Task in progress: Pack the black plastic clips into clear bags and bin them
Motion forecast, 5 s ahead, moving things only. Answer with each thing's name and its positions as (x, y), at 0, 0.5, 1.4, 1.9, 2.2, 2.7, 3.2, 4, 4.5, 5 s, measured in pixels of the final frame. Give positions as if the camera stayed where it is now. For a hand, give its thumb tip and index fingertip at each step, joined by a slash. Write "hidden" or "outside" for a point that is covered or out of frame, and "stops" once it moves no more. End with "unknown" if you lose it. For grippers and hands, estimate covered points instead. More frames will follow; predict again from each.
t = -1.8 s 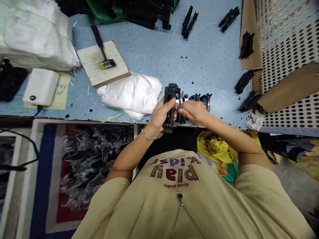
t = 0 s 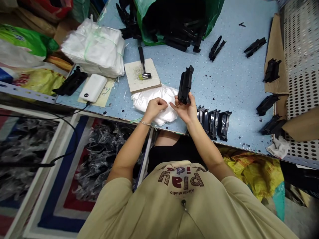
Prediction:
black plastic clip: (185, 85) (182, 91) (114, 139) hidden hidden hidden hidden hidden hidden hidden
black plastic clip: (202, 118) (202, 118) (202, 118) (193, 117) (189, 114) (194, 97) (181, 100) (175, 108) (141, 126) (95, 145)
black plastic clip: hidden hidden (203, 118) (203, 118) (203, 118) (203, 118) (203, 118) (203, 118) (203, 118) (194, 106)
clear plastic bag: hidden (163, 106) (111, 135) hidden hidden hidden hidden hidden hidden hidden
clear plastic bag: hidden hidden hidden hidden hidden hidden (163, 105) (175, 104) (145, 122) (101, 143)
left hand: (168, 106)/(165, 106) (154, 107)/(162, 97) (125, 145)/(128, 142) unknown
right hand: (187, 90)/(180, 95) (187, 98)/(179, 105) (182, 131)/(178, 125) (185, 131)/(190, 125) (190, 127)/(193, 115) (196, 107)/(192, 104) (187, 109)/(181, 107) (175, 117)/(181, 113) (187, 122)/(184, 118) (190, 103)/(194, 91)

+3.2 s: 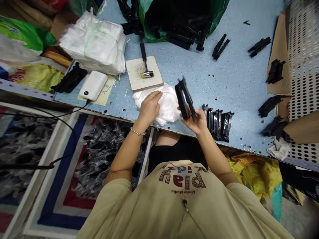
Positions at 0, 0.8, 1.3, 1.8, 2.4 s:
black plastic clip: (185, 100) (178, 108) (145, 126) (95, 144) hidden
black plastic clip: (207, 118) (207, 118) (207, 118) (197, 106) (197, 105)
clear plastic bag: (165, 104) (177, 103) (148, 122) (101, 142) hidden
left hand: (155, 103)/(163, 94) (164, 124)/(174, 114) (129, 133)/(132, 125) (84, 143)/(84, 144) (139, 129)/(138, 129)
right hand: (190, 109)/(184, 107) (178, 117)/(183, 112) (190, 123)/(186, 118) (193, 102)/(197, 90) (198, 120)/(205, 105)

